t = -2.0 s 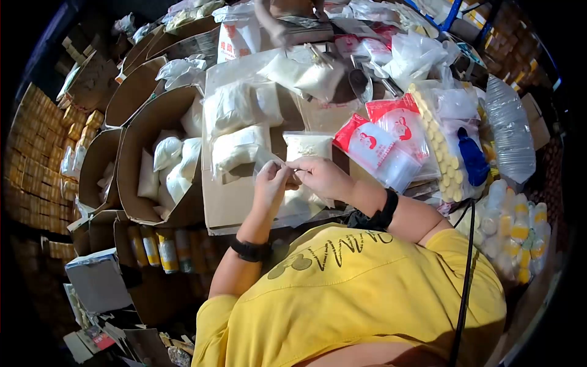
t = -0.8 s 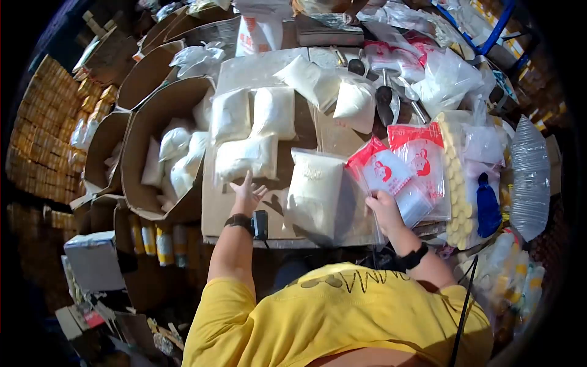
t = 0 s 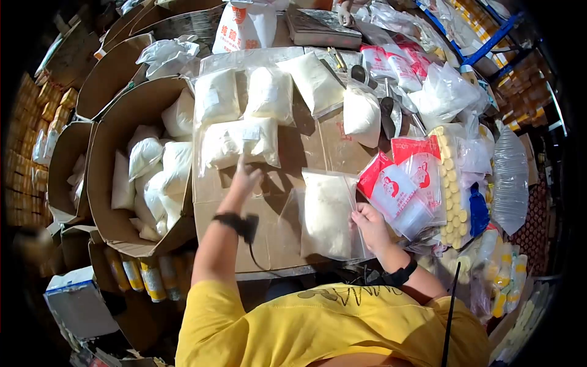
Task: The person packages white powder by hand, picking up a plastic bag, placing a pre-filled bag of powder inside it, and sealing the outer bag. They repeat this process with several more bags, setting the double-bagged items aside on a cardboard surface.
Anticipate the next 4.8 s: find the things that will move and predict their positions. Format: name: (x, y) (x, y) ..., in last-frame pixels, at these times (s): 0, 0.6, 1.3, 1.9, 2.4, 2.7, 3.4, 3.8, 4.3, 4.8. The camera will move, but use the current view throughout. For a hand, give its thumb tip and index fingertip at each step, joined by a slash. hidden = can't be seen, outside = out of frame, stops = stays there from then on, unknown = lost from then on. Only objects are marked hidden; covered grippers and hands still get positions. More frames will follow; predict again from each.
clear zip bag: (330, 225) (347, 233) (328, 211) (347, 207) (389, 259) (392, 273) (359, 260) (359, 270) (322, 249) (267, 220)
double-bagged white powder with label: (240, 143) (240, 143) (252, 83) hidden hidden hidden hidden hidden hidden hidden
left hand: (259, 170)/(244, 154) (210, 160)/(215, 164) (241, 80)/(232, 71) (356, 217)/(348, 214) (391, 250)/(387, 251) (386, 255)/(382, 260) (356, 247)/(356, 247) (361, 257)/(358, 263) (298, 264)/(298, 260) (234, 219)/(240, 208)
right hand: (352, 213)/(349, 214) (368, 216)/(365, 217) (366, 216)/(362, 215) (355, 210)/(361, 209) (397, 257)/(393, 250) (392, 266)/(383, 259) (368, 252)/(357, 251) (362, 265)/(358, 263) (358, 235)/(361, 231) (339, 191)/(335, 191)

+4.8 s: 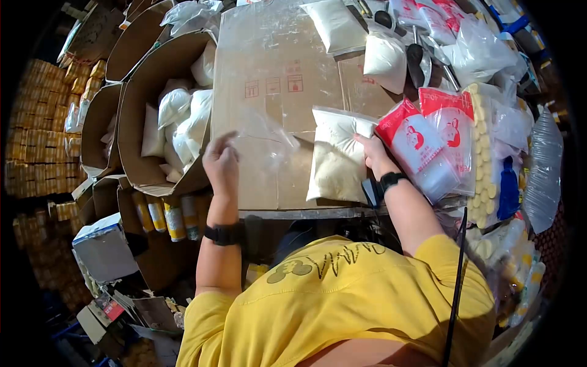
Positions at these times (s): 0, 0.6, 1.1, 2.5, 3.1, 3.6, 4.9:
clear zip bag: (262, 149) (293, 114) (284, 134) (293, 124) (318, 115) (311, 119) (325, 187)
bag of white powder: (339, 156) (340, 155) (324, 161) (323, 166) (322, 158) (317, 158) (324, 187)
left hand: (229, 146)/(235, 135) (291, 113)/(294, 110) (300, 129)/(300, 125) (299, 161)/(299, 161) (298, 150)/(294, 148) (290, 158)/(290, 156) (300, 195)/(305, 202)
right hand: (354, 133)/(351, 134) (337, 154)/(342, 153) (323, 149)/(324, 148) (334, 135)/(326, 142) (337, 137)/(332, 135) (335, 150)/(339, 144) (350, 169)/(347, 167)

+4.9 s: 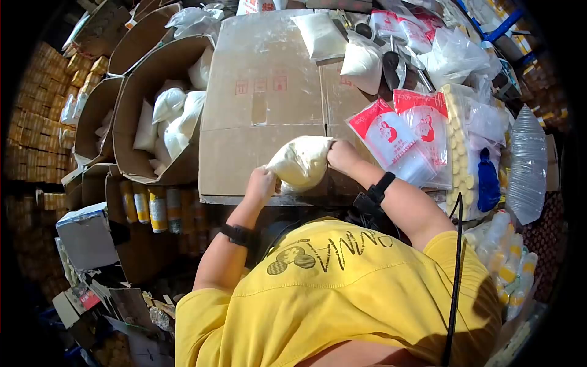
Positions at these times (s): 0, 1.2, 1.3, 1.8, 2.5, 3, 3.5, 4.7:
clear zip bag: (299, 163) (302, 148) (305, 145) (304, 147) (302, 135) (296, 126) (294, 126) (315, 133)
bag of white powder: (299, 165) (302, 152) (304, 149) (304, 148) (302, 138) (296, 130) (294, 129) (312, 135)
left hand: (276, 168)/(280, 175) (278, 162)/(279, 158) (271, 152)/(272, 152) (286, 174)/(278, 135) (282, 139)/(280, 137) (271, 131)/(274, 127) (251, 125)/(253, 124) (335, 115)/(327, 111)
right hand: (322, 148)/(320, 148) (330, 150)/(329, 150) (339, 140)/(338, 139) (332, 160)/(324, 124) (329, 128)/(326, 128) (331, 120)/(327, 115) (345, 113)/(341, 113) (340, 116)/(336, 114)

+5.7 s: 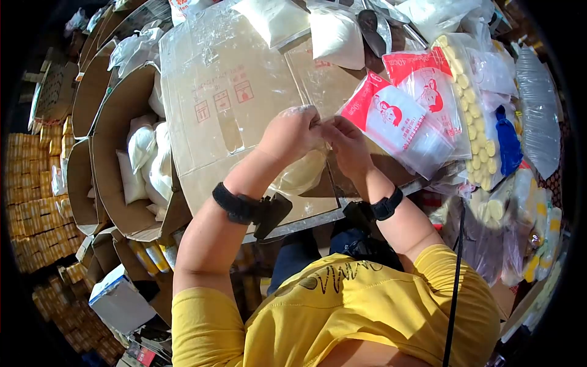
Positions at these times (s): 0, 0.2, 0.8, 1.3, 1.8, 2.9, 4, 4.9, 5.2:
clear zip bag: (301, 168) (299, 168) (288, 163) (280, 182) (287, 160) (200, 68) stops
bag of white powder: (300, 172) (298, 173) (288, 167) (280, 185) (286, 164) (200, 68) stops
clear zip bag: hidden hidden hidden hidden hidden hidden (439, 146) (405, 201) (357, 207)
left hand: (321, 129)/(313, 125) (314, 135)/(307, 130) (228, 182)/(226, 180) (241, 171)/(238, 171) (238, 175)/(230, 177) (214, 119)/(204, 103) (391, 168)/(408, 145) (378, 171)/(380, 176) (379, 203)/(376, 205)
right hand: (327, 127)/(323, 125) (326, 128)/(322, 126) (325, 132)/(323, 132) (251, 167)/(251, 164) (340, 109)/(337, 107) (315, 108)/(314, 104) (454, 150)/(450, 153) (438, 212)/(431, 198) (388, 196)/(373, 187)

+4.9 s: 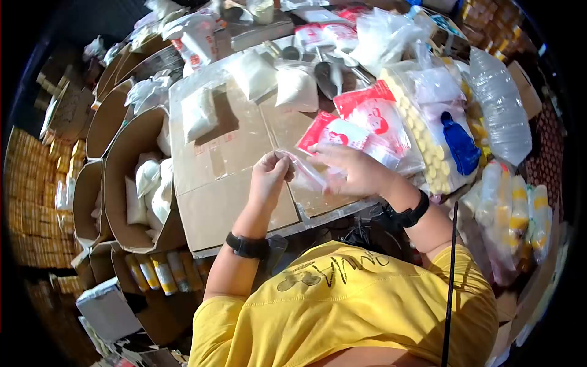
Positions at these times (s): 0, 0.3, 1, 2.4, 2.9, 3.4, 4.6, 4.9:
bag of white powder: (296, 88) (296, 88) (296, 88) (296, 88) (296, 88) (296, 86) (269, 148) (282, 171)
clear zip bag: (305, 172) (269, 175) (274, 177) (271, 181) (237, 156) (212, 169) (200, 151) (240, 147)
left hand: (288, 158)/(290, 162) (281, 170)/(282, 174) (280, 172)/(280, 173) (266, 169)/(269, 177) (211, 163)/(207, 165) (182, 179)/(185, 173) (186, 159)/(185, 162) (232, 152)/(227, 157)
right hand: (325, 173)/(316, 164) (288, 167)/(281, 165) (283, 168)/(277, 168) (273, 173)/(275, 172) (272, 145)/(277, 146) (284, 99)/(281, 102) (273, 159)/(269, 144) (288, 177)/(285, 171)

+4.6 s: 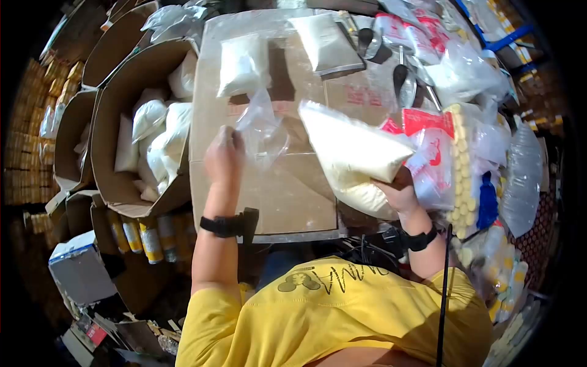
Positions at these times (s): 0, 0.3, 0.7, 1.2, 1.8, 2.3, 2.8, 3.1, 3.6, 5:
bag of white powder: (356, 158) (369, 194) (344, 193) (338, 199) (338, 202) (339, 195) (324, 171) (324, 178) (324, 194) (334, 209)
clear zip bag: (260, 128) (319, 142) (291, 154) (293, 153) (307, 153) (329, 150) (323, 132) (325, 137) (311, 154) (333, 198)
left hand: (236, 134)/(233, 137) (309, 146)/(297, 148) (318, 180)/(310, 180) (337, 154)/(334, 152) (355, 177)/(355, 173) (310, 181)/(311, 180) (301, 169)/(299, 167) (299, 177)/(299, 175) (304, 180)/(310, 176) (294, 190)/(289, 188)
right hand: (369, 182)/(370, 162) (379, 208)/(378, 200) (345, 192)/(359, 167) (341, 183)/(337, 172) (346, 181)/(341, 177) (362, 181)/(362, 177) (349, 167)/(347, 161) (349, 178)/(349, 174) (342, 168)/(328, 171) (367, 175)/(368, 177)

